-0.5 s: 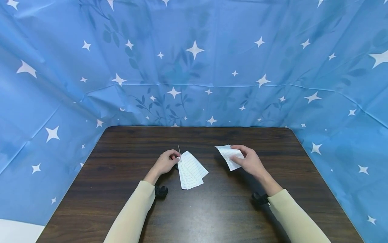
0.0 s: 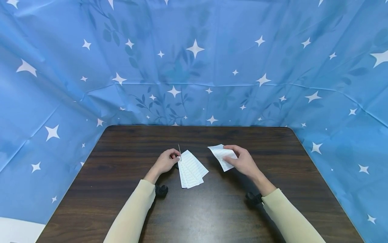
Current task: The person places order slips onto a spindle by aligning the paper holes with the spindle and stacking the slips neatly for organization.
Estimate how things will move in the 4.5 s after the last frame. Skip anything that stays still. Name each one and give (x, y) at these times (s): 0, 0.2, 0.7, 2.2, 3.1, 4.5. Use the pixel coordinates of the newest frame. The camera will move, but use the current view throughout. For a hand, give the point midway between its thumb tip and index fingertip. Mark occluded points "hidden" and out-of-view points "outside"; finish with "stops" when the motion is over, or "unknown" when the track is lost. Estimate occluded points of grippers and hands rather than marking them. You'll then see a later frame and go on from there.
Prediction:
white paper order slip: (222, 157) (219, 156) (214, 158) (200, 154) (192, 149) (188, 150)
left hand: (182, 157) (182, 157) (182, 157) (180, 155) (179, 139) (178, 139)
right hand: (227, 154) (224, 154) (218, 155) (204, 151) (196, 147) (193, 148)

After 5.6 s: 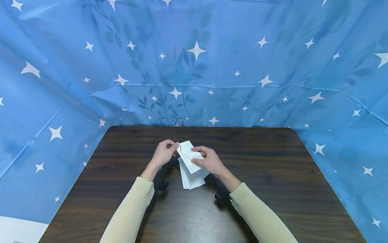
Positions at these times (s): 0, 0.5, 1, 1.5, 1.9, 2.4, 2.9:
white paper order slip: (190, 157) (190, 160) (190, 164) (191, 166) stops
left hand: (180, 146) (181, 151) (182, 155) stops
right hand: (194, 156) (194, 160) (195, 163) (196, 165) (196, 167) stops

